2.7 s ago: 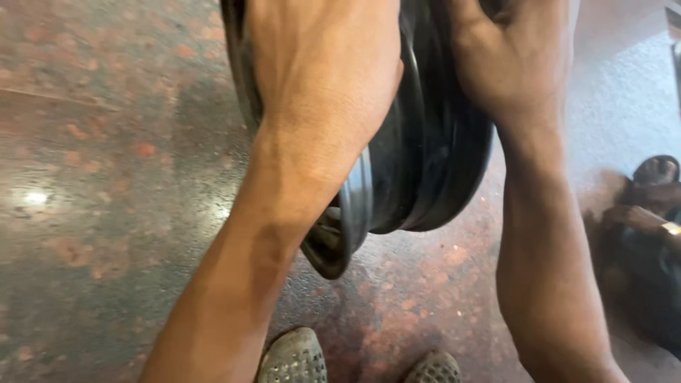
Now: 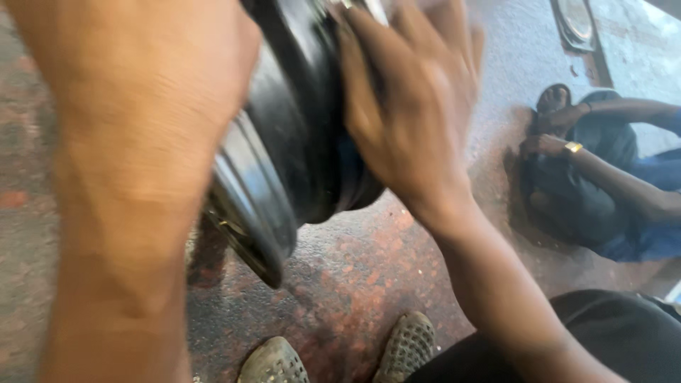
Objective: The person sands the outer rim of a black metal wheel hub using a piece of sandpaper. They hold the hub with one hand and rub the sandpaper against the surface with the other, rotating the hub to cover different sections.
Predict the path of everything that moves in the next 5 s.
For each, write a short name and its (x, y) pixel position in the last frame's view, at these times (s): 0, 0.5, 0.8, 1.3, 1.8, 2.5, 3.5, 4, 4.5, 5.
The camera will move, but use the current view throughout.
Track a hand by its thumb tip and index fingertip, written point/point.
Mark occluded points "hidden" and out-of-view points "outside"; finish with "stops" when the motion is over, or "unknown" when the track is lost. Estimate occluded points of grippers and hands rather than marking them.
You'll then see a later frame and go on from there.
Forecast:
black metal wheel hub: (271, 106) (241, 99) (246, 94) (249, 93) (237, 89) (246, 92) (243, 96) (249, 101) (252, 102) (248, 91)
dark folded piece of sandpaper: (356, 53) (363, 47) (358, 62) (353, 19) (339, 26) outside (334, 26) outside outside (400, 122)
left hand: outside/(194, 3) outside outside (228, 21)/(233, 3) (227, 28)/(236, 31) (237, 45)/(259, 41) (265, 57)/(268, 62) (269, 61)/(268, 62) (262, 81)/(268, 60) (270, 75)/(268, 56)
right hand: (354, 32)/(348, 11) (343, 34)/(350, 23) (354, 51)/(357, 43) (347, 28)/(348, 21) (331, 24)/(327, 2) outside (316, 6)/(327, 5) outside outside (411, 88)/(412, 57)

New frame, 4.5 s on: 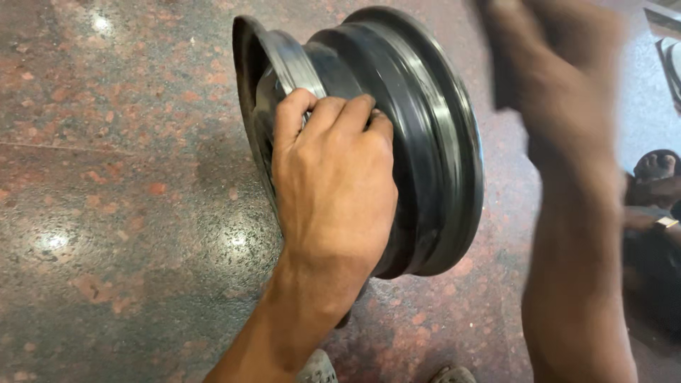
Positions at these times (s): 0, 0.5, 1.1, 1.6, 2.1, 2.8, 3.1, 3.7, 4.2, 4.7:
dark folded piece of sandpaper: (509, 59) (486, 180) (456, 131) (456, 170) (445, 126) (459, 137) (464, 141) (462, 157) (462, 132) (435, 86)
left hand: (372, 136)/(377, 118) (380, 133)/(379, 115) (372, 120)/(374, 116) (365, 119)/(375, 118) (365, 120)/(375, 119) (372, 131)/(379, 124) (375, 130)/(382, 118) (381, 140)/(386, 120) (383, 143)/(382, 126) (373, 118)/(381, 118)
right hand: (498, 6)/(481, 17) (502, 151)/(506, 124) (438, 109)/(442, 112) (451, 126)/(453, 125) (449, 94)/(450, 96) (448, 103)/(452, 103) (447, 100)/(452, 100) (446, 112)/(454, 113) (449, 102)/(464, 109) (435, 76)/(443, 79)

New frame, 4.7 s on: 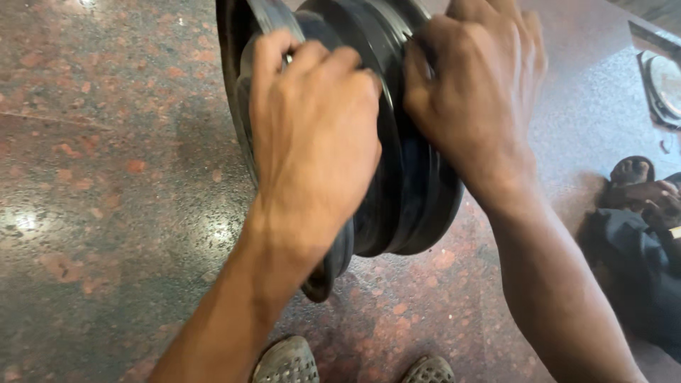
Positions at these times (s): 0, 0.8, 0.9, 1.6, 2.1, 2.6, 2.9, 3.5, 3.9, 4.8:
dark folded piece of sandpaper: (424, 66) (445, 130) (448, 163) (443, 163) (446, 122) (436, 108) (439, 102) (441, 159) (440, 149) (422, 107)
left hand: (358, 93)/(366, 95) (340, 60)/(353, 60) (337, 55)/(351, 53) (333, 43)/(348, 37) (330, 42)/(344, 44) (330, 47)/(340, 46) (328, 49)/(339, 34) unknown
right hand: (425, 55)/(432, 59) (438, 81)/(442, 97) (442, 111)/(445, 122) (449, 126)/(451, 133) (446, 81)/(450, 90) (439, 69)/(451, 91) (451, 95)/(457, 109) (445, 111)/(450, 125) (441, 95)/(444, 108) (425, 74)/(433, 79)

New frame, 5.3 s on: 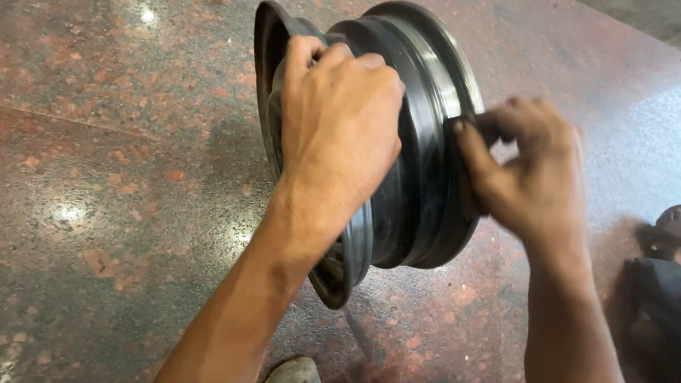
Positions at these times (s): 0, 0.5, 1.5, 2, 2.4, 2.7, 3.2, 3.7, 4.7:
dark folded piece of sandpaper: (465, 167) (466, 117) (472, 146) (472, 188) (471, 154) (471, 158) (470, 168) (469, 176) (467, 192)
left hand: (371, 102)/(381, 107) (400, 139)/(401, 130) (372, 101)/(388, 105) (362, 93)/(384, 92) (359, 100)/(381, 96) (355, 96)/(373, 87) (352, 99)/(371, 104) (360, 101)/(371, 106) (379, 98)/(379, 109)
right hand: (462, 115)/(469, 123) (455, 77)/(464, 75) (464, 121)/(471, 129) (466, 167)/(472, 161) (476, 140)/(481, 152) (479, 142)/(482, 153) (474, 142)/(481, 161) (469, 140)/(475, 155) (466, 159)/(473, 170)

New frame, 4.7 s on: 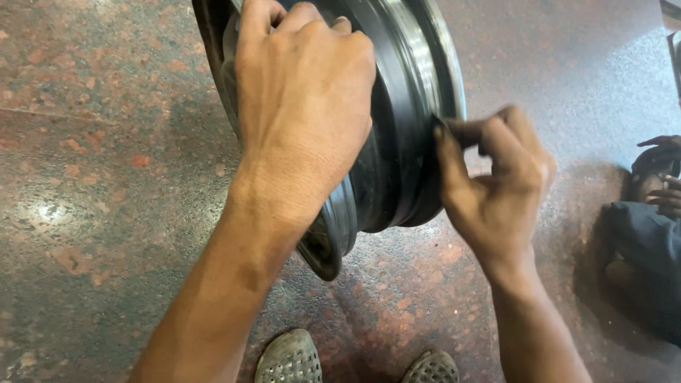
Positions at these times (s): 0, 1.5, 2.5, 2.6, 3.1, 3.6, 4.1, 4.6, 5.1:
black metal wheel hub: (333, 98) (332, 100) (328, 99) (332, 105) (346, 112) (346, 119) stops
dark folded piece of sandpaper: (445, 154) (448, 145) (436, 72) (451, 147) (450, 146) (441, 75) (448, 83) (450, 133) (436, 74)
left hand: (345, 51)/(347, 65) (347, 61)/(349, 68) (352, 65)/(352, 78) (348, 65)/(350, 75) (353, 66)/(354, 72) (367, 110)/(373, 77) (379, 126)/(383, 97) (381, 138)/(384, 105) (386, 145)/(384, 116)
right hand: (443, 119)/(451, 131) (452, 102)/(458, 118) (444, 59)/(446, 72) (445, 104)/(451, 122) (449, 94)/(456, 107) (435, 44)/(448, 53) (443, 59)/(456, 61) (439, 64)/(449, 74) (423, 42)/(436, 53)

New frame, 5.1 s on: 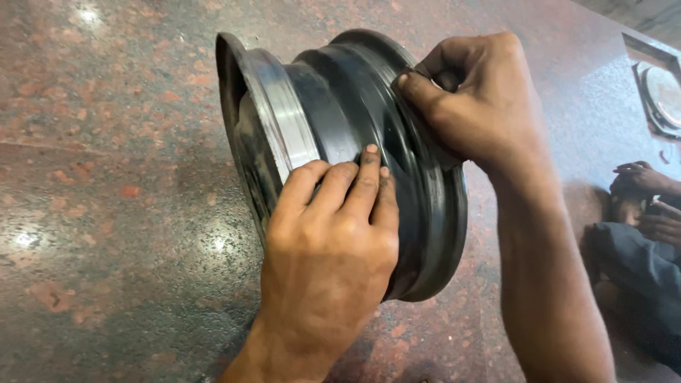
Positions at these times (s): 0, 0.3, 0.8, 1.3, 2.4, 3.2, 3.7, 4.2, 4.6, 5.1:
black metal wheel hub: (344, 176) (341, 167) (342, 176) (342, 179) (357, 191) (345, 194) (344, 159) (344, 190) (366, 196) (345, 173)
dark folded piece of sandpaper: (428, 120) (430, 113) (418, 102) (430, 38) (426, 29) hidden hidden hidden (470, 148) (421, 114)
left hand: (382, 199)/(379, 170) (383, 215)/(387, 186) (387, 222)/(389, 194) (384, 219)/(387, 192) (430, 175)/(413, 122) (410, 311)/(404, 260) (329, 308)/(285, 287) (313, 242)/(248, 174) (329, 215)/(239, 140) (324, 83)/(328, 37)
right hand: (415, 92)/(427, 101) (415, 84)/(428, 96) (407, 77)/(419, 87) outside/(424, 15) outside unknown

